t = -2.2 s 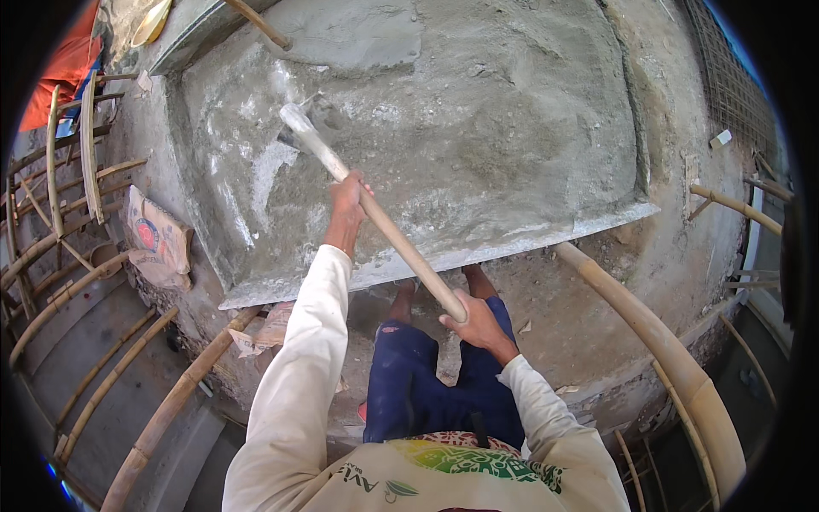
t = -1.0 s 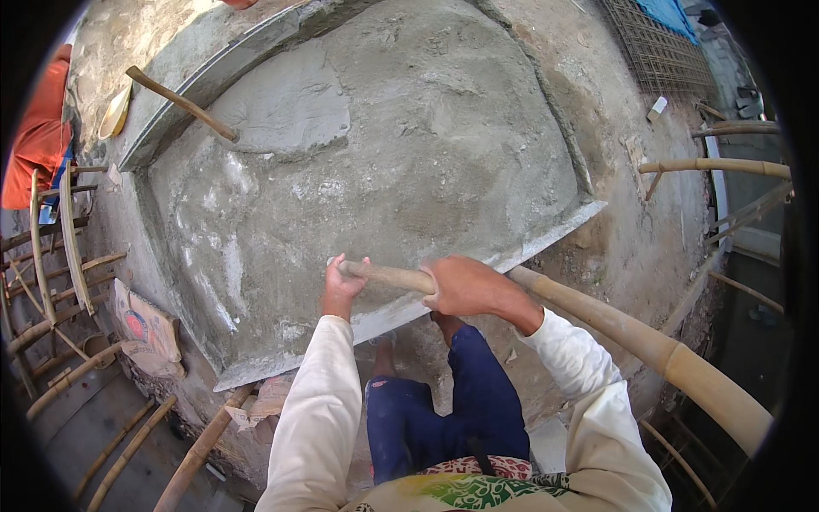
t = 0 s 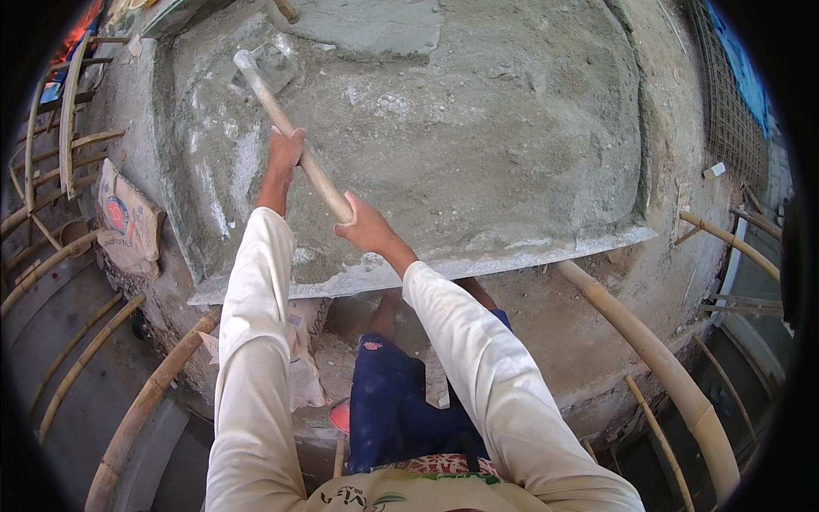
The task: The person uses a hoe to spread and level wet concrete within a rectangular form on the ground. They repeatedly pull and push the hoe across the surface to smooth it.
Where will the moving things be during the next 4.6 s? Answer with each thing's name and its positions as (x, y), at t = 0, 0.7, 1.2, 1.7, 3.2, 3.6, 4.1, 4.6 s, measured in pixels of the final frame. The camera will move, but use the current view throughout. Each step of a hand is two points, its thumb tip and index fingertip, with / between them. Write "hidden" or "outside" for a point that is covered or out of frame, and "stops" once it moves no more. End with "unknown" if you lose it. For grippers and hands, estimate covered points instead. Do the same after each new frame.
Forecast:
wooden-handled hoe with cement-coated blade: (284, 128) (443, 255) (523, 237) (235, 167) (370, 219) (228, 148) (391, 275) (264, 109)
left hand: (300, 130)/(286, 131) (420, 217)/(417, 224) (488, 199)/(484, 201) (250, 172)/(226, 165) (359, 189)/(356, 190) (253, 156)/(228, 156) (411, 272)/(409, 273) (284, 109)/(261, 118)
right hand: (333, 229)/(342, 194) (523, 340)/(524, 320) (627, 367)/(627, 332) (265, 260)/(274, 244) (482, 340)/(483, 312) (276, 215)/(281, 196) (467, 388)/(471, 378) (305, 173)/(311, 155)

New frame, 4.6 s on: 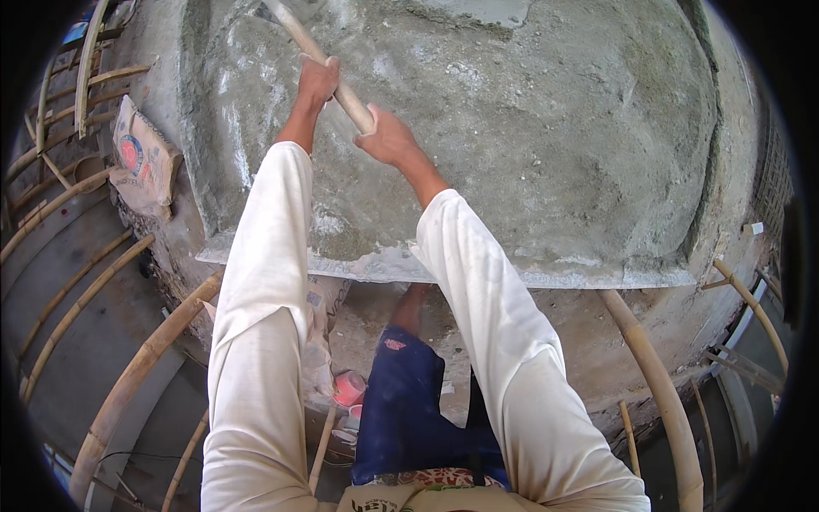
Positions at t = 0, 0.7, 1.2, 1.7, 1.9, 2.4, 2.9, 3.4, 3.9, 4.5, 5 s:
wooden-handled hoe with cement-coated blade: (315, 54) (470, 215) (419, 69) (537, 245) (465, 155) (546, 270) (521, 256) (226, 178) (376, 253) (669, 204) (267, 212)
left hand: (340, 58)/(308, 64) (502, 246)/(492, 245) (424, 74)/(407, 80) (563, 276)/(556, 274) (471, 153)/(468, 156) (502, 214)/(497, 214) (510, 217)/(505, 218) (234, 167)/(218, 166) (386, 245)/(378, 243) (607, 155)/(602, 157) (274, 194)/(270, 196)
right hand: (357, 139)/(366, 118) (534, 370)/(537, 359) (475, 198)/(478, 177) (566, 398)/(574, 393) (509, 305)/(520, 296) (637, 363)/(636, 341) (597, 419)/(610, 395) (273, 265)/(278, 241) (460, 370)/(464, 349) (778, 344)/(785, 264) (345, 301)/(346, 275)

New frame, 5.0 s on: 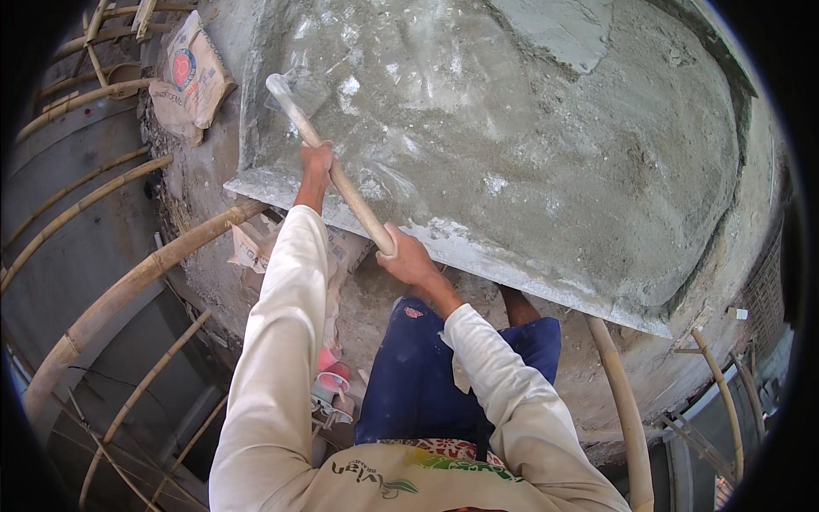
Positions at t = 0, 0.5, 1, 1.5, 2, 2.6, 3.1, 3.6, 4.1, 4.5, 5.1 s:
wooden-handled hoe with cement-coated blade: (322, 154) (351, 234) (531, 253) (513, 226) (294, 122) (585, 246) (370, 118) (434, 175) (602, 260) (329, 167) (393, 215)
left hand: (329, 140)/(322, 141) (351, 210)/(329, 208) (515, 214)/(508, 218) (498, 186)/(493, 186) (311, 126)/(279, 121) (581, 218)/(580, 220) (387, 103)/(385, 106) (428, 153)/(422, 164) (607, 248)/(605, 250) (342, 156)/(342, 160) (393, 197)/(388, 201)
right hand: (378, 256)/(384, 233) (406, 328)/(411, 312) (611, 350)/(612, 328) (603, 357)/(605, 320) (341, 214)/(347, 188) (662, 355)/(660, 331) (450, 216)/(455, 192) (515, 262)/(510, 235) (655, 413)/(663, 387) (403, 256)/(409, 242) (477, 299)/(474, 281)

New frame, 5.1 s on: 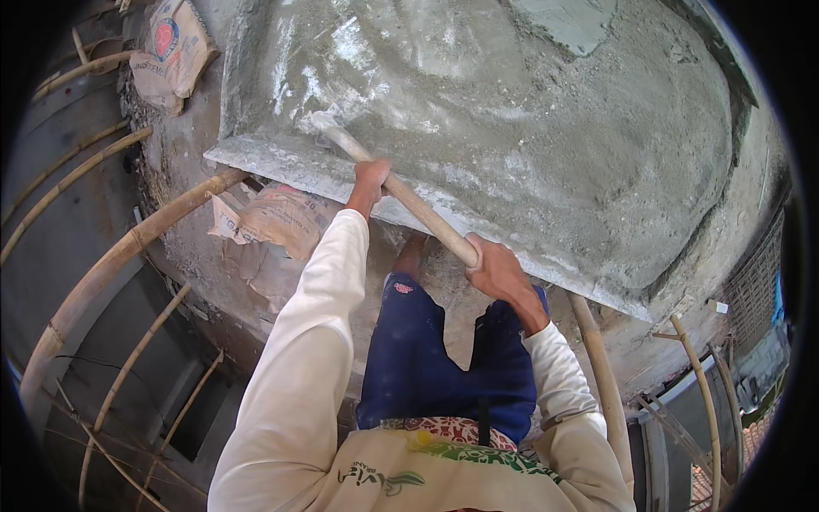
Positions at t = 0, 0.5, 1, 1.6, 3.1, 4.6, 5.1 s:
wooden-handled hoe with cement-coated blade: (389, 182) (555, 241) (668, 301) (596, 206) (677, 329) (672, 273) (681, 275)
left hand: (389, 164)/(384, 168) (540, 213)/(535, 212) (640, 235)/(634, 231) (553, 165)/(549, 168) (639, 269)/(637, 273) (641, 208)/(634, 211) (637, 216)/(636, 222)
right hand: (471, 272)/(469, 253) (630, 331)/(631, 307) (687, 426)/(726, 365) (680, 247)/(679, 249) (742, 370)/(741, 367) (732, 335)/(730, 338) (742, 322)/(739, 323)

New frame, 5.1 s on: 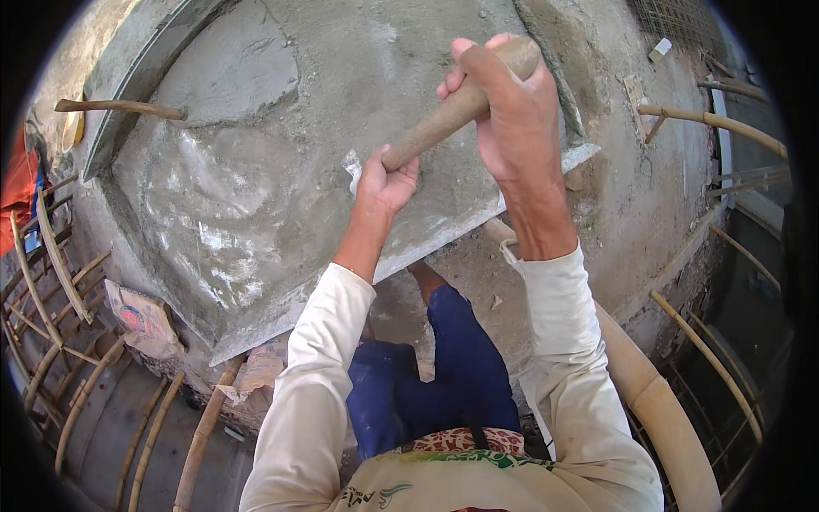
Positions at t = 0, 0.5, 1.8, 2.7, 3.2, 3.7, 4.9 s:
wooden-handled hoe with cement-coated blade: (422, 136) (397, 225) (385, 351) (343, 384) (415, 382) (505, 350) (693, 59)
left hand: (381, 145)/(393, 145) (380, 207)/(387, 212) (359, 298)/(356, 313) (335, 375)/(334, 386) (393, 385)/(399, 390) (510, 344)/(512, 343) (635, 69)/(628, 74)
right hand: (471, 55)/(489, 58) (506, 199)/(518, 204) (491, 406)/(506, 389) (611, 334)/(605, 322) (620, 353)/(623, 350) (680, 273)/(679, 264) unknown

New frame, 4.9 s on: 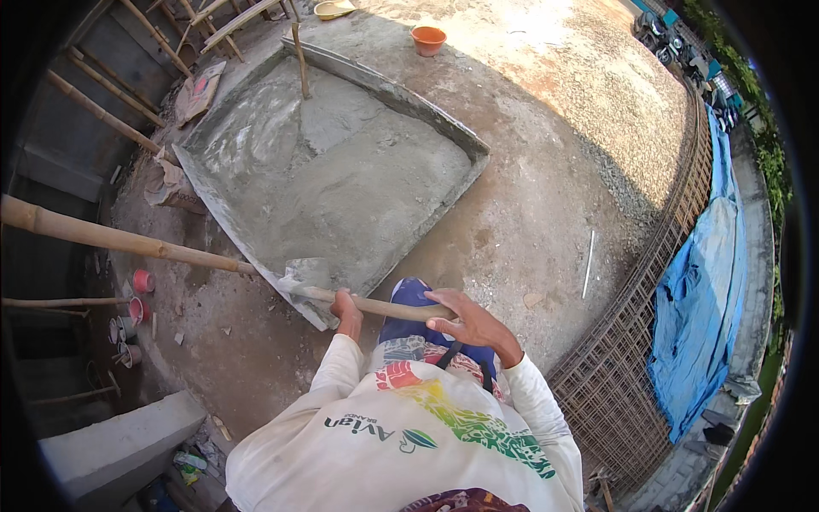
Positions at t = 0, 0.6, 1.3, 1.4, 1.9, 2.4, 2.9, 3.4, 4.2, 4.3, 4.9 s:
wooden-handled hoe with cement-coated blade: (358, 303) (386, 246) (365, 188) (377, 176) (420, 127) (372, 167) (413, 133) (387, 166) (432, 117) (437, 130) (425, 161)
left hand: (345, 289)/(344, 292) (385, 245)/(382, 253) (357, 199)/(358, 200) (368, 187)/(369, 188) (423, 127)/(423, 128) (374, 168)/(375, 170) (421, 127)/(421, 129) (377, 179)/(381, 180) (437, 112)/(438, 114) (448, 119)/(448, 122) (437, 154)/(437, 156)
right hand: (437, 325)/(435, 296) (465, 241)/(452, 232) (424, 169)/(415, 166) (435, 155)/(426, 152) (478, 104)/(469, 103) (448, 154)/(438, 150) (478, 109)/(471, 109) (456, 143)/(446, 142) (501, 100)/(496, 97) (514, 114)/(510, 111) (502, 151)/(501, 148)

